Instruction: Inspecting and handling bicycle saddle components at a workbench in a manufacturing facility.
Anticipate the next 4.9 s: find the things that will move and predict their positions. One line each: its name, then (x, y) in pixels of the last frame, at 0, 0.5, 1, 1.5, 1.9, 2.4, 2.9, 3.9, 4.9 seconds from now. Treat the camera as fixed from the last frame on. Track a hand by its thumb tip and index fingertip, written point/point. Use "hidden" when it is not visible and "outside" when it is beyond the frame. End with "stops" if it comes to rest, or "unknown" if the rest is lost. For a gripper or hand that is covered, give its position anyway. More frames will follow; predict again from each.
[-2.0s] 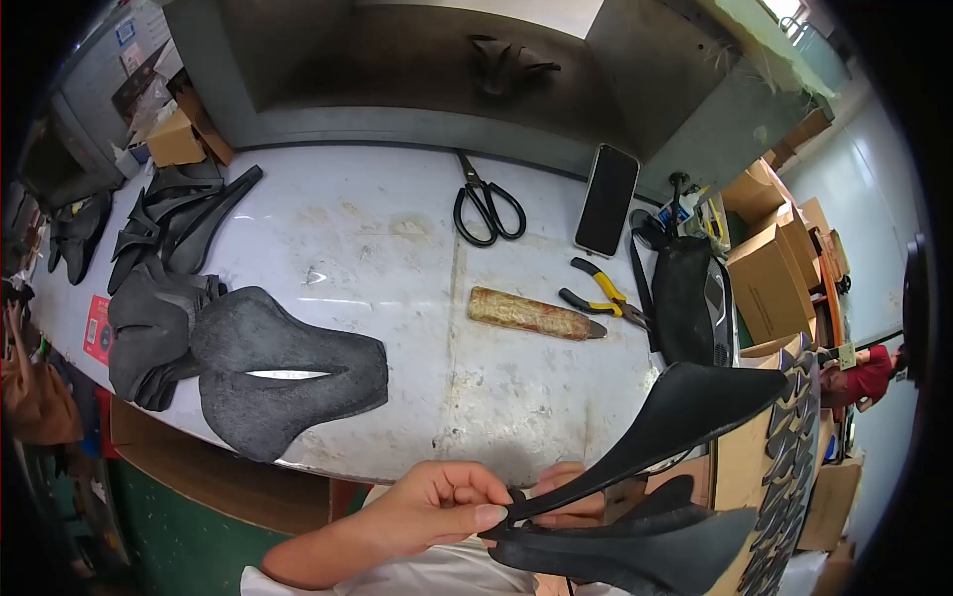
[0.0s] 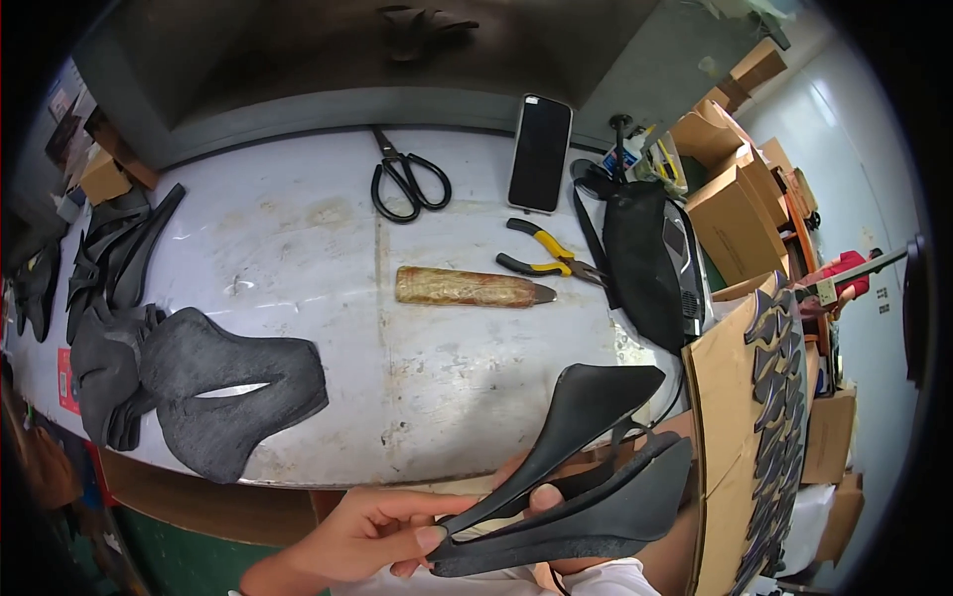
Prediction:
black saddle cover with slot: (573, 477) (579, 451) (516, 469) (529, 462) (504, 476) (489, 513) (474, 530) (506, 513) (528, 501)
left hand: (439, 536)/(468, 499) (463, 538)/(484, 497) (482, 456)/(457, 371) (472, 452)/(441, 381) (465, 468)/(442, 388) (459, 513)/(464, 435) (462, 534)/(487, 449) (471, 525)/(487, 462) (340, 552)/(351, 524)
right hand: (502, 516)/(507, 496) (512, 502)/(499, 475) (523, 496)/(515, 470) (468, 485)/(483, 448) (490, 511)/(494, 467) (515, 490)/(532, 477) (486, 530)/(497, 518) (489, 526)/(540, 433) (584, 457)/(549, 464)

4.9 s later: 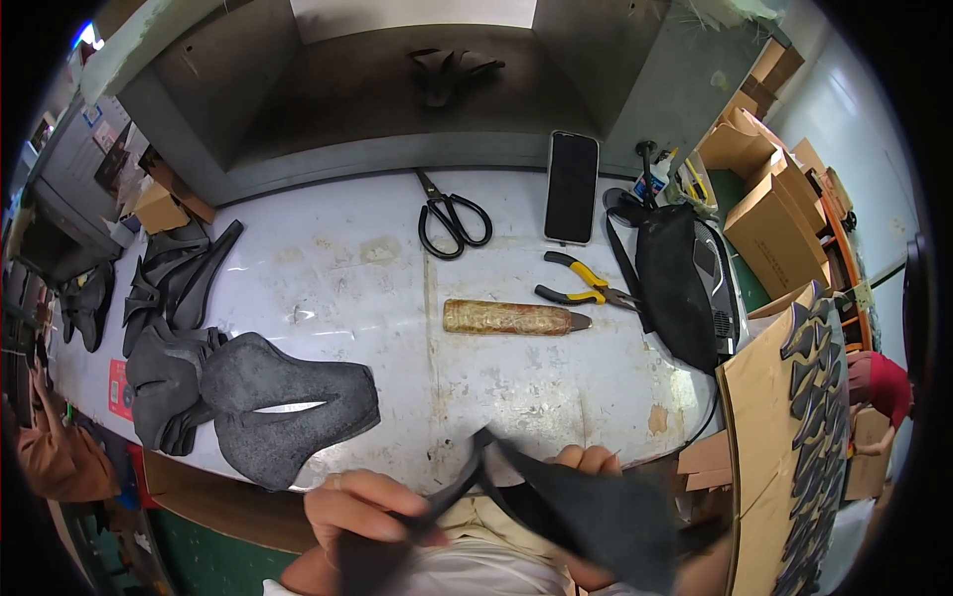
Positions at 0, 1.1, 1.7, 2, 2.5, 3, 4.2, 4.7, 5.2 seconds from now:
black saddle cover with slot: (551, 507) (509, 541) (532, 550) (531, 545) (535, 543) (546, 515) (528, 471) (531, 473) (526, 445)
left hand: (377, 540)/(390, 519) (492, 543)/(522, 493) (508, 550)/(539, 509) (489, 548)/(520, 498) (494, 550)/(526, 506) (493, 548)/(512, 490) (477, 513)/(469, 443) (491, 524)/(489, 454) (484, 501)/(465, 432)
right hand: (609, 470)/(576, 477) (536, 510)/(517, 497) (527, 519)/(533, 509) (530, 545)/(539, 517) (529, 522)/(528, 504) (526, 548)/(513, 512) (486, 553)/(475, 483) (503, 526)/(499, 440) (502, 483)/(478, 463)

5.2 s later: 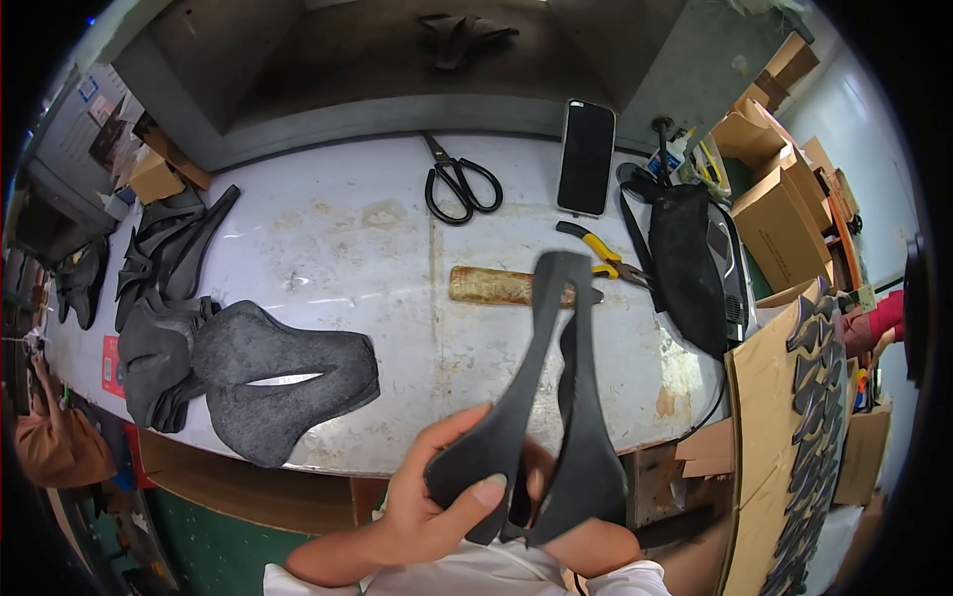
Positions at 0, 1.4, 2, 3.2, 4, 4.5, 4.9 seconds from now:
black saddle cover with slot: (536, 425) (444, 373) (496, 401) (410, 464) (457, 469) (450, 482) (377, 468)
left hand: (491, 485)/(473, 409) (444, 435)/(394, 369) (455, 483)/(390, 414) (474, 504)/(473, 472) (475, 537)/(486, 505) (446, 573)/(486, 551) (389, 413)/(422, 406)
right hand: (508, 464)/(482, 441) (502, 535)/(513, 456) (523, 518)/(564, 516) (503, 461)/(505, 471) (484, 476)/(518, 479) (513, 507)/(470, 513) (497, 476)/(489, 471)

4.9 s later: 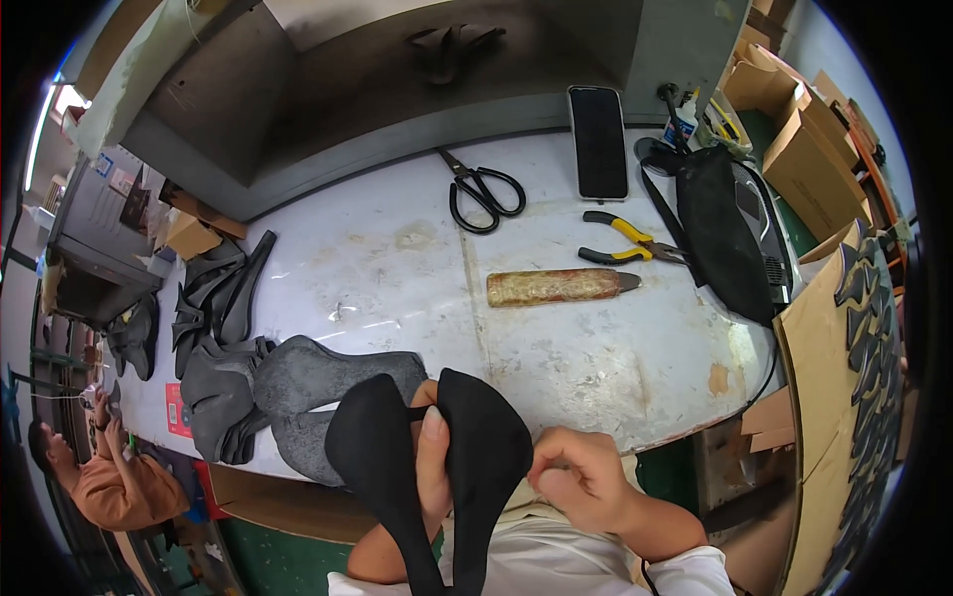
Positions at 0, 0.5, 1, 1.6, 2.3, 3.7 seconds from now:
black saddle cover with slot: (432, 477) (433, 480) (452, 490) (486, 516) (500, 511) (407, 425)
left hand: (438, 424)/(472, 414) (418, 421)/(501, 437) (413, 426)/(491, 437) (505, 469)/(515, 409) (512, 497)/(527, 461) (503, 476)/(485, 424)
right hand: (546, 475)/(541, 470) (527, 456)/(536, 450) (555, 423)/(545, 444) (542, 432)/(542, 448) (535, 431)/(533, 451) (537, 477)/(563, 469)

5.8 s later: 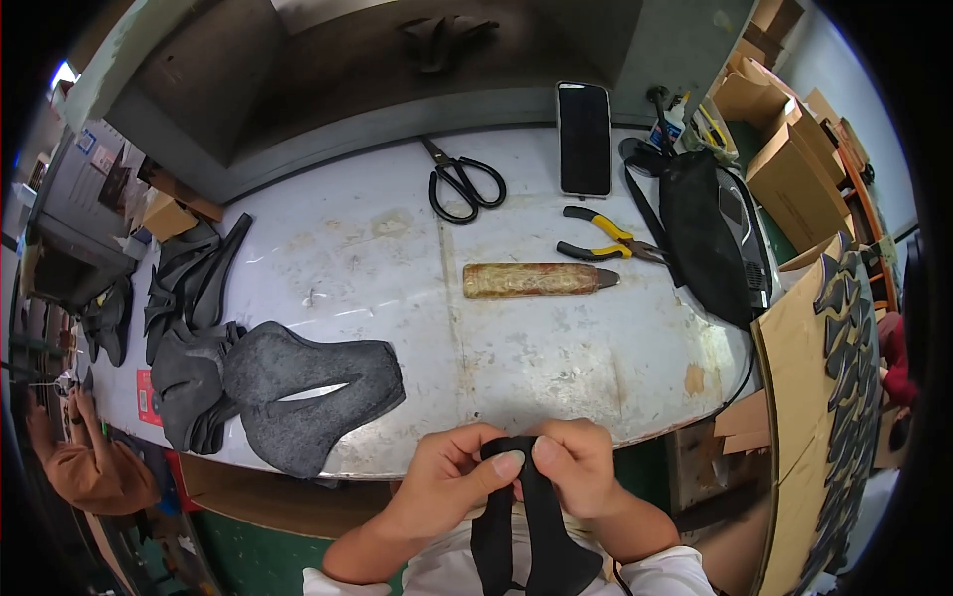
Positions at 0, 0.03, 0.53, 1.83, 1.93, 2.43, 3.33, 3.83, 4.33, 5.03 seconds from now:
black saddle cover with slot: (524, 521) (525, 521) (392, 157) (312, 80) stops
black saddle cover with slot: (442, 42) (442, 42) (442, 42) (495, 501) (489, 509) (506, 537) (509, 522) (515, 527) (480, 507) (480, 519)
left hand: (509, 455)/(520, 454) (511, 455)/(521, 453) (381, 156)/(359, 130) (515, 461)/(498, 423) (515, 475)/(505, 443) (512, 510)/(510, 492) (483, 467)/(489, 446) (477, 466)/(483, 441) (441, 444)/(449, 419) (427, 471)/(441, 447)
right hand: (536, 439)/(540, 469) (537, 439)/(539, 465) (637, 397)/(619, 419) (571, 445)/(573, 424) (512, 471)/(530, 442) (505, 462)/(534, 490) (508, 483)/(505, 495) (503, 500)/(501, 513) (491, 538)/(514, 532) (511, 551)/(520, 537)

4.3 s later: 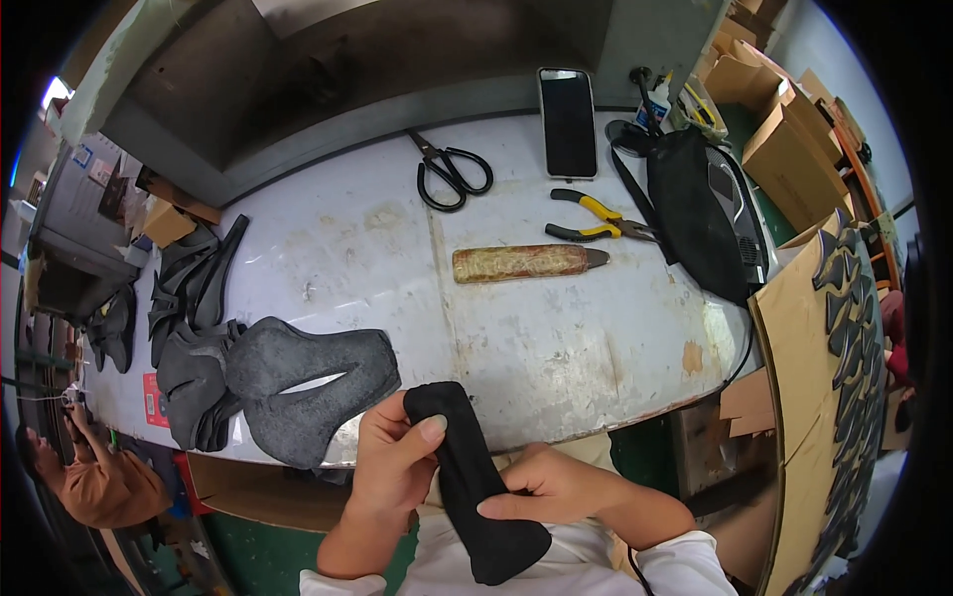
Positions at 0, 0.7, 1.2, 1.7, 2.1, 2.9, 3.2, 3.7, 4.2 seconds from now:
black saddle cover with slot: (474, 484) (472, 495) (511, 498) (486, 485) (482, 480) (476, 479) (422, 445) (445, 439) (434, 413)
left hand: (437, 424)/(444, 400) (422, 450)/(436, 427) (475, 468)/(487, 451) (462, 436)/(472, 416) (473, 432)/(471, 459) (507, 473)/(494, 488) (460, 440)/(458, 436) (482, 436)/(481, 425) (526, 490)/(520, 483)
right hand: (490, 521)/(514, 515) (508, 533)/(519, 519) (488, 475)/(494, 484) (481, 456)/(483, 433) (505, 468)/(498, 451) (520, 430)/(517, 395) (497, 478)/(482, 422) (508, 457)/(483, 410) (516, 432)/(499, 390)

